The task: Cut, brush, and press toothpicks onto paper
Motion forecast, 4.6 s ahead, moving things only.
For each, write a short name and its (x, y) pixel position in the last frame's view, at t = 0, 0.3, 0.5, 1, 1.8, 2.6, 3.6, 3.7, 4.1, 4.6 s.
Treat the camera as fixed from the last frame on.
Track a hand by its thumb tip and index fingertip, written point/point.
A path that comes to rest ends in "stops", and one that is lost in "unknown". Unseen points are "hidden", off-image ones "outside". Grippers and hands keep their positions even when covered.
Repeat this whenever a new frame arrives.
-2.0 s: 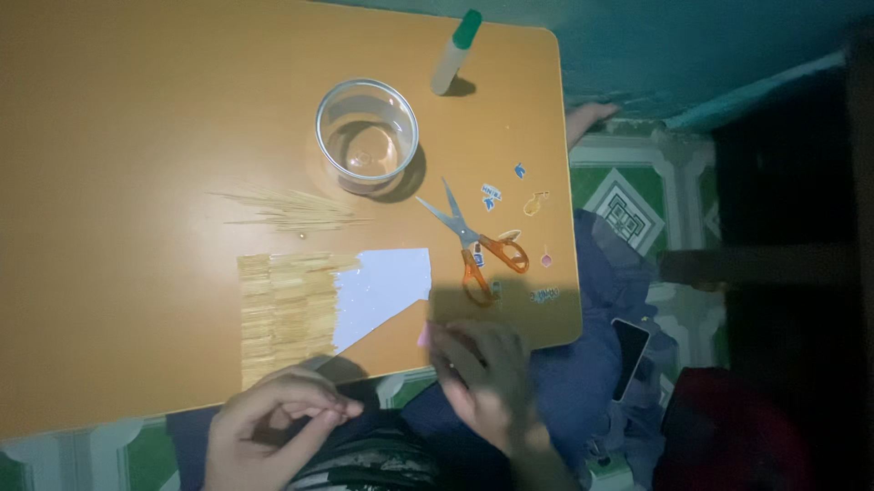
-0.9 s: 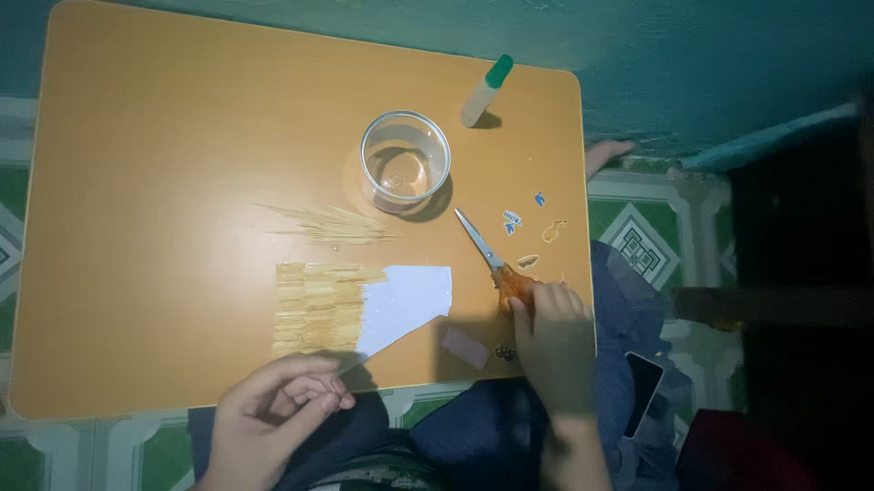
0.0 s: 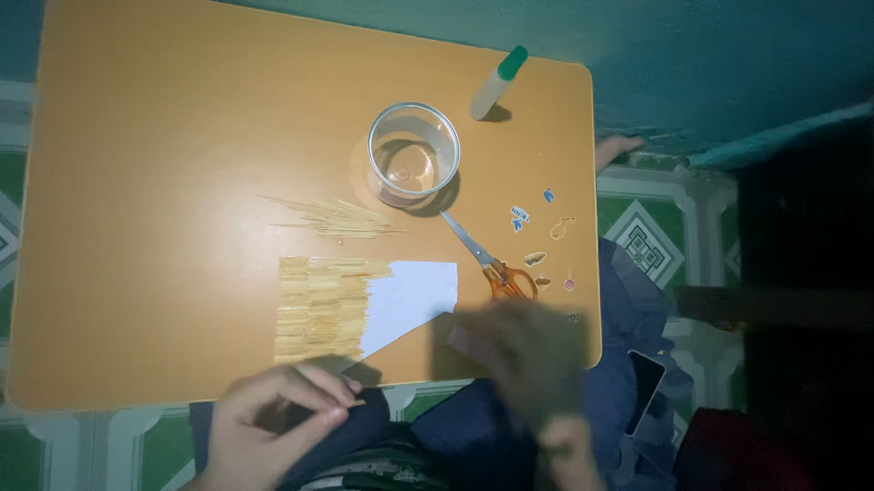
short toothpick piece: (355, 404) (375, 410) (363, 381) (377, 250) (371, 250) (369, 256) hidden hidden hidden hidden
left hand: (343, 412)/(335, 415) (367, 416)/(359, 418) (360, 388)/(351, 387) (341, 332)/(327, 267) (359, 336)/(352, 268) (346, 320)/(364, 261) (370, 345)/(368, 258) (379, 360)/(378, 263) (401, 372)/(398, 274) (398, 363)/(390, 270)
right hand: (482, 334)/(483, 314) (391, 397)/(392, 402) (376, 365)/(378, 375) (401, 254)/(394, 258) (399, 251)/(386, 257) (392, 263)/(379, 254) (459, 310)/(444, 308) (467, 326)/(458, 316) (510, 344)/(509, 328) (511, 336)/(508, 325)

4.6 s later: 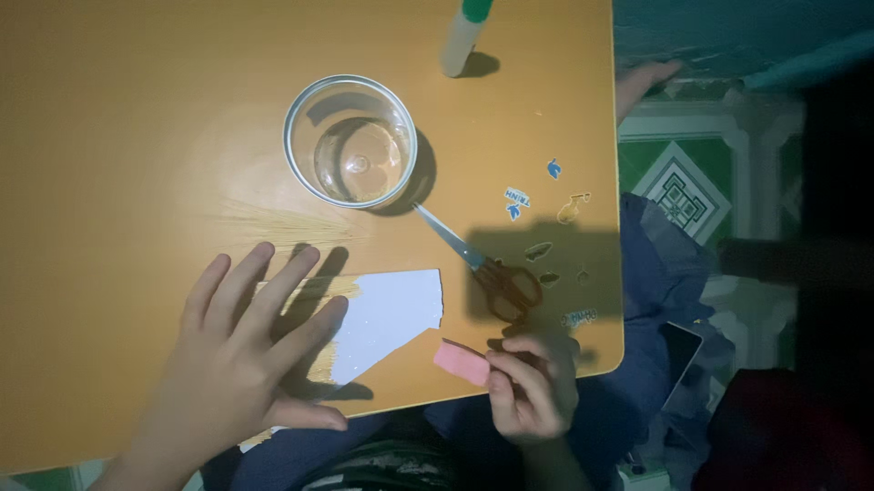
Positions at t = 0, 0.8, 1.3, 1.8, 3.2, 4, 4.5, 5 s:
orange-handled scissors: (482, 266) (482, 266) (482, 266) (482, 262) (357, 220) (366, 219) (345, 240) (343, 237)
wooden toothpick: hidden hidden hidden (278, 223) (299, 216) (308, 210) (233, 186) (299, 229)
left hand: (349, 430)/(334, 309) (321, 239)/(337, 265) (277, 257)/(316, 275) (272, 252)/(279, 237) (299, 231)/(314, 212) (297, 222)/(317, 203) (223, 185)/(195, 167) (299, 242)/(296, 223)
right hand: (496, 375)/(494, 355) (501, 382)/(500, 366) (511, 376)/(509, 363) (492, 313)/(516, 292) (374, 295)/(408, 256) (385, 288)/(420, 265) (370, 323)/(397, 281) (357, 311)/(391, 276)

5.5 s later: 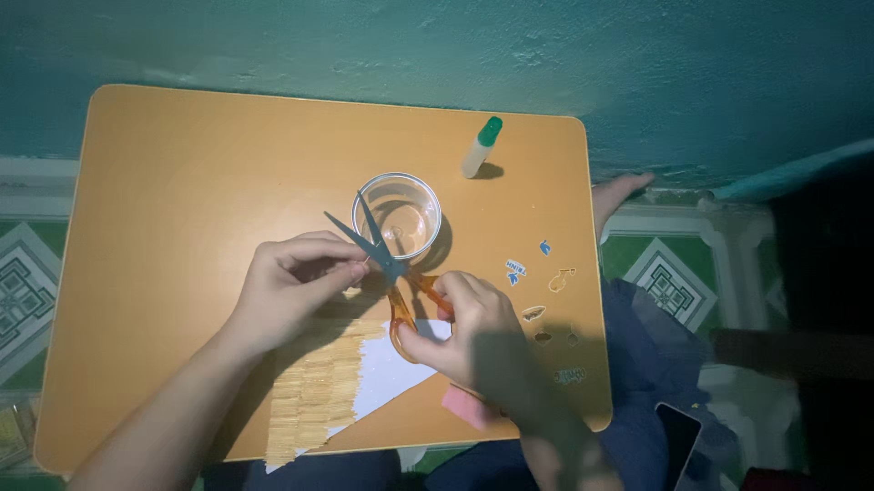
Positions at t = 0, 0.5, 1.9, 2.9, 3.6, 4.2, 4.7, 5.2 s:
orange-handled scissors: (395, 271) (468, 285) (497, 350) (497, 350) (502, 325) outside outside outside
wooden toothpick: (366, 262) hidden hidden (290, 394) (322, 416) (307, 457) outside outside
left hand: (364, 277)/(370, 258) (333, 261)/(335, 217) outside/(350, 472) (279, 427)/(287, 408) (315, 432)/(329, 398) (300, 490)/(318, 433) outside outside
right hand: (400, 323)/(431, 308) (466, 335)/(486, 309) outside (453, 227)/(465, 238) (503, 372)/(530, 351) outside outside outside

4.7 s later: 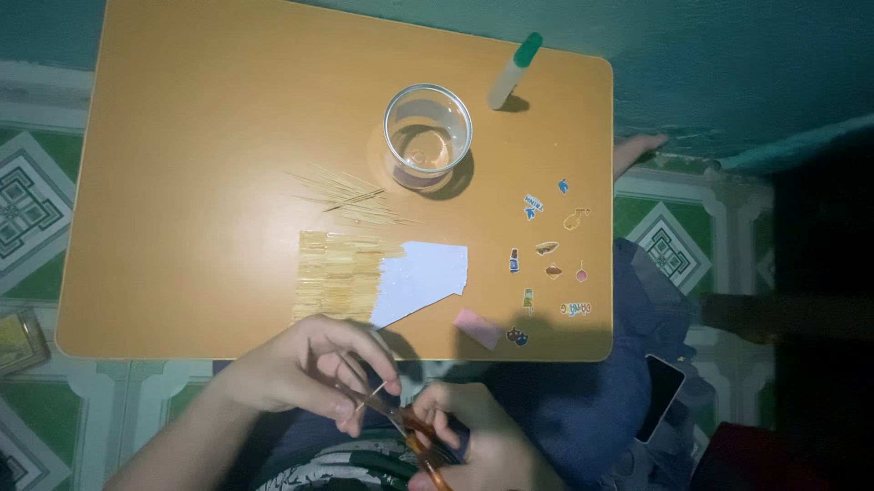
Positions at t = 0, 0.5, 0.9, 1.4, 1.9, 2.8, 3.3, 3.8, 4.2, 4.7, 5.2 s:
orange-handled scissors: (403, 420) (397, 426) (398, 421) (527, 281) (515, 265) stops
small pink sponge pad: (478, 327) (478, 327) (478, 327) (478, 327) (478, 327) (478, 327) (478, 327) (478, 327) (475, 324) (424, 366) (404, 362)
wooden toothpick: (371, 396) (362, 399) (359, 386) (353, 330) (390, 340) (411, 385) (409, 385) (411, 390) (402, 363) (406, 359) (396, 361)
left hand: (352, 420)/(389, 378) (348, 428)/(387, 395) (340, 416)/(377, 373) (344, 358)/(368, 298) (375, 350)/(390, 327) (390, 398)/(393, 372) (391, 398)/(387, 377) (388, 379)/(408, 391) (394, 368)/(395, 368) (391, 364)/(395, 361) (396, 371)/(397, 364)
right hand: (404, 485)/(424, 437) (397, 473)/(418, 436) (399, 468)/(415, 432) (526, 319)/(557, 311) (503, 313)/(536, 301) (417, 389)/(417, 394) (419, 400)/(424, 386) (423, 387)/(423, 391) (465, 346)/(473, 317) (441, 363)/(425, 353) (427, 363)/(424, 344)

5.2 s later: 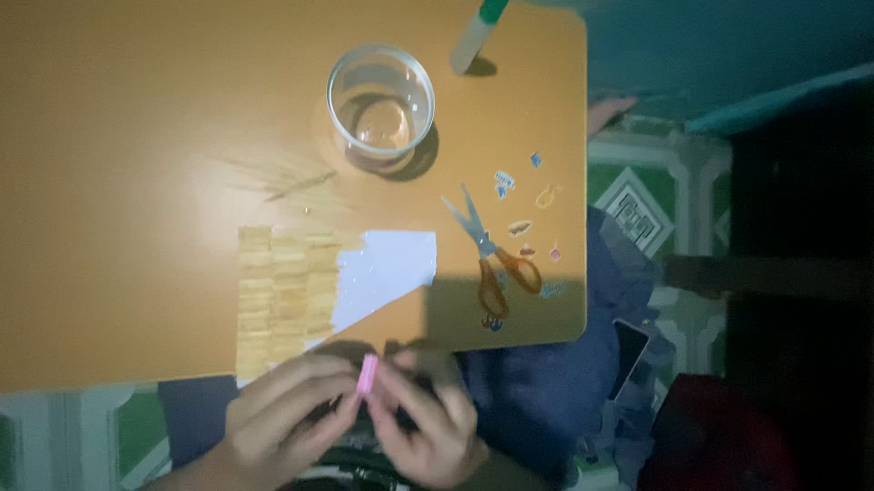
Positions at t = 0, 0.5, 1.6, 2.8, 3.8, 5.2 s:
small pink sponge pad: (367, 374) hidden hidden hidden hidden (366, 451)
wooden toothpick: (356, 382) hidden (359, 235) (338, 217) (339, 216) hidden
short toothpick piece: hidden hidden hidden (173, 265) (171, 269) (379, 400)
left hand: (357, 393)/(357, 386) (352, 409)/(352, 399) (201, 311)/(211, 299) (149, 274)/(175, 255) (150, 272)/(178, 257) (368, 407)/(379, 390)
right hand: (392, 376)/(387, 357) (445, 346)/(434, 323) (372, 246)/(374, 246) (364, 223)/(350, 221) (369, 227)/(344, 215) (378, 434)/(378, 425)

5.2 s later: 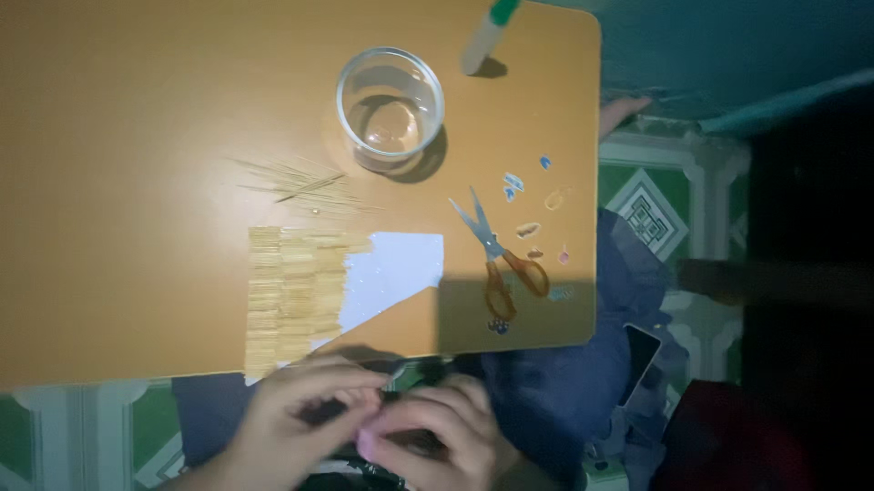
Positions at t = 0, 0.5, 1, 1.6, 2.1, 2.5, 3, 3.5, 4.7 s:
small pink sponge pad: (367, 442) (391, 408) (426, 372) (472, 321) hidden hidden hidden hidden hidden
short toothpick piece: (382, 393) (390, 389) (396, 386) (414, 399) (381, 278) (341, 212) stops
left hand: (372, 400)/(382, 383) (392, 416)/(400, 359) (378, 397)/(380, 374) (390, 404)/(409, 387) (252, 321)/(244, 286) (209, 250)/(217, 238) (206, 257)/(213, 240) stops
right hand: (380, 426)/(381, 417) (400, 415)/(401, 403) (423, 397)/(423, 382) (422, 394)/(419, 395) (394, 281)/(398, 282) (363, 215)/(369, 221) (372, 219)/(365, 226) (363, 218)/(359, 221) (370, 219)/(356, 222)

